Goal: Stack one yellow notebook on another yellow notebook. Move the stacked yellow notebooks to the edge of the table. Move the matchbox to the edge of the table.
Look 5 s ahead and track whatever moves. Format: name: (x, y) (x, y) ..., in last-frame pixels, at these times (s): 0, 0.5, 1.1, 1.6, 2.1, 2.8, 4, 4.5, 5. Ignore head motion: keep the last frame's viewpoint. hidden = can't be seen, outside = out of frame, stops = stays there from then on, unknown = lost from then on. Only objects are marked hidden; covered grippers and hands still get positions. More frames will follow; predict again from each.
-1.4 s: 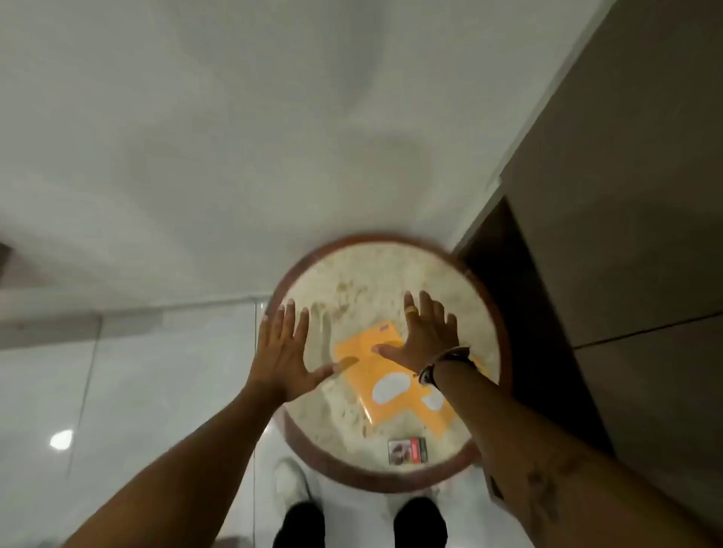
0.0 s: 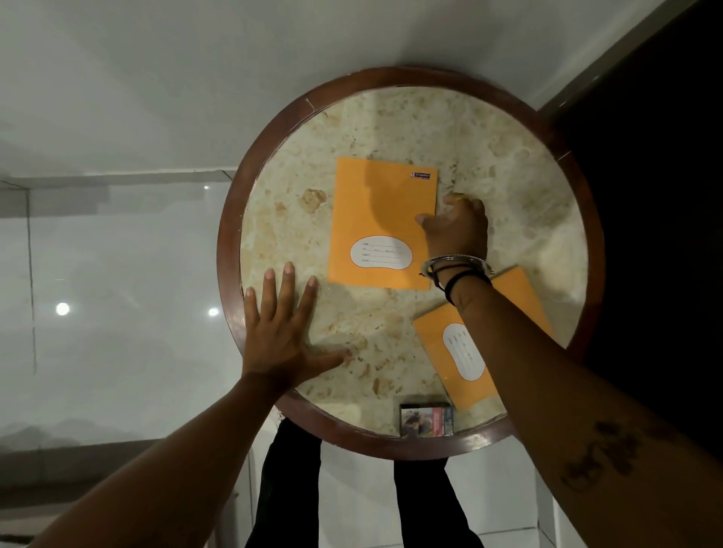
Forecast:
yellow notebook: (383, 223) (379, 221) (379, 221) hidden hidden (417, 228) hidden hidden hidden
yellow notebook: (483, 338) (498, 286) (517, 212) (375, 219) (380, 220) (418, 240) (500, 165) stops
small printed matchbox: (426, 420) (426, 420) (426, 420) (426, 420) (426, 420) (426, 420) (426, 420) (427, 420) (418, 276)

